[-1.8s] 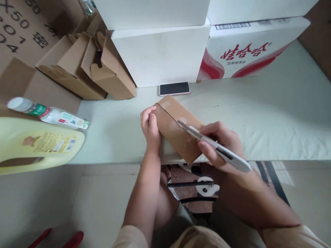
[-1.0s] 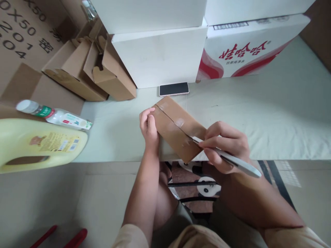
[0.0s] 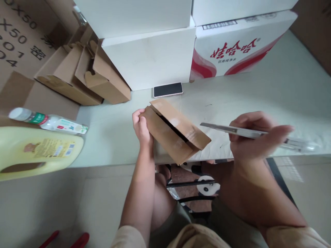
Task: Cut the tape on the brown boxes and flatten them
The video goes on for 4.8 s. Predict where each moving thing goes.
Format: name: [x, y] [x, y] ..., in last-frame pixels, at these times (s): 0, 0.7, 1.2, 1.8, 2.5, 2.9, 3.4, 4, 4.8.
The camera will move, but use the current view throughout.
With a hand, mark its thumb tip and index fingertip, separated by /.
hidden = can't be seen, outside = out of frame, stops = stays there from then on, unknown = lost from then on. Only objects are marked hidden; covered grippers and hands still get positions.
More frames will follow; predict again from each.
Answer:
small brown cardboard box: [175, 131] [173, 133] [172, 134] [172, 134] [172, 134] [172, 135] [172, 135] [171, 135] [161, 135]
white utility knife: [253, 135] [207, 130] [203, 131] [209, 135] [209, 136] [208, 136] [207, 132] [201, 117] [208, 112]
left hand: [143, 114]/[143, 113] [142, 116]/[142, 114] [140, 117]/[140, 115] [140, 116]/[140, 115] [141, 118]/[140, 114] [141, 117]/[140, 115] [140, 117]/[140, 115] [140, 117]/[140, 116] [129, 119]/[130, 117]
right hand: [286, 124]/[231, 127] [196, 129]/[195, 126] [191, 128]/[191, 124] [195, 131]/[195, 132] [196, 132]/[195, 133] [196, 132]/[194, 132] [197, 129]/[196, 126] [200, 128]/[200, 113] [190, 134]/[196, 146]

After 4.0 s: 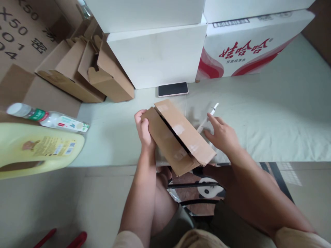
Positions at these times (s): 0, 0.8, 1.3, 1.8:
small brown cardboard box: [177, 136] [167, 136] [178, 119] [180, 114]
white utility knife: [208, 118] [218, 113] stops
left hand: [146, 116]/[145, 115] [134, 118]/[135, 116] [144, 115]/[150, 116] [153, 116]/[150, 112]
right hand: [206, 129]/[206, 114] [196, 136]/[202, 148] [213, 126]/[207, 111] [198, 142]/[203, 115]

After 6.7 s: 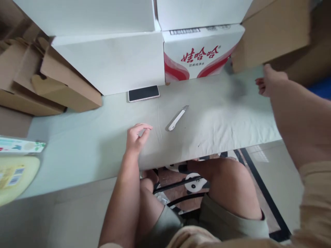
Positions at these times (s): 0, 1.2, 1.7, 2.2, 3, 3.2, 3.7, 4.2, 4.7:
small brown cardboard box: [272, 33] hidden hidden hidden [226, 55] stops
white utility knife: [178, 118] [113, 113] [74, 90] [173, 139] [192, 138] [192, 139] [191, 131] [181, 144] [189, 145]
brown cardboard box with taped seam: [67, 81] [67, 81] [70, 83] [154, 133] [154, 131] [155, 132] [144, 120] [153, 109] [163, 116]
left hand: [149, 129]/[152, 132] [89, 146]/[101, 150] [102, 137]/[106, 144] [90, 147]/[109, 132] [120, 125]/[116, 112] [120, 126]/[125, 119] [99, 127]/[104, 121] [112, 124]/[121, 125] [147, 134]/[147, 149]
right hand: [252, 60]/[239, 77] [119, 120]/[124, 117] [71, 96]/[74, 94] [156, 144]/[152, 131] [185, 136]/[178, 128] [185, 139]/[175, 135] [184, 129]/[177, 121] [177, 142]/[175, 121] [186, 142]/[175, 130]

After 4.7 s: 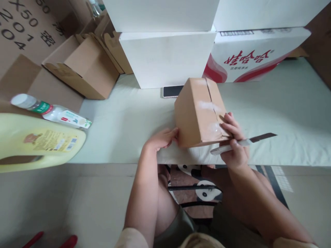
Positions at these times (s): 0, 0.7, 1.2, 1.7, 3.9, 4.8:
white utility knife: [242, 143] [240, 139] [224, 127] [240, 139] [244, 166] [247, 165]
brown cardboard box with taped seam: [201, 112] [182, 134] [179, 136] [181, 140] [186, 136] [187, 135]
left hand: [182, 127]/[177, 142] [158, 114]/[155, 110] [158, 115]/[155, 111] [166, 115]/[164, 111] [167, 115]/[163, 113] [166, 115]/[162, 114]
right hand: [230, 141]/[221, 127] [231, 134]/[220, 134] [223, 125]/[230, 125] [230, 129]/[231, 129] [233, 159]/[223, 163] [222, 157]/[221, 161]

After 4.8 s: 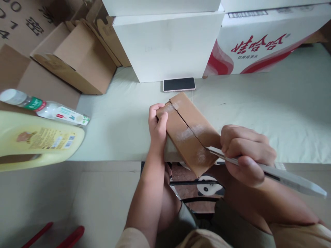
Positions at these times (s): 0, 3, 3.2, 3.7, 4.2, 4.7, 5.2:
white utility knife: [263, 169] [225, 104] [225, 104] [225, 104] [225, 104] [225, 104] [221, 116]
brown cardboard box with taped seam: [190, 133] [186, 103] [190, 106] [188, 105] [192, 105] [178, 96] [181, 100]
right hand: [230, 157]/[227, 160] [204, 138]/[210, 103] [202, 134]/[211, 104] [205, 127]/[204, 109] [215, 116]/[209, 110] [205, 119]/[200, 109] [207, 119]/[209, 113]

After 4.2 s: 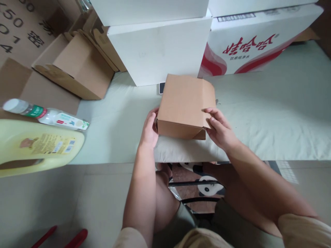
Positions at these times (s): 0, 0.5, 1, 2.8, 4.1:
white utility knife: [216, 103] [216, 103] [213, 117] hidden hidden
brown cardboard box with taped seam: [185, 107] [171, 99] [173, 103] hidden hidden
left hand: [153, 111]/[160, 109] [136, 114]/[144, 110] [152, 122]/[155, 109] unknown
right hand: [208, 117]/[203, 111] [199, 120]/[195, 110] [202, 120]/[204, 113] [185, 147]/[186, 141] unknown

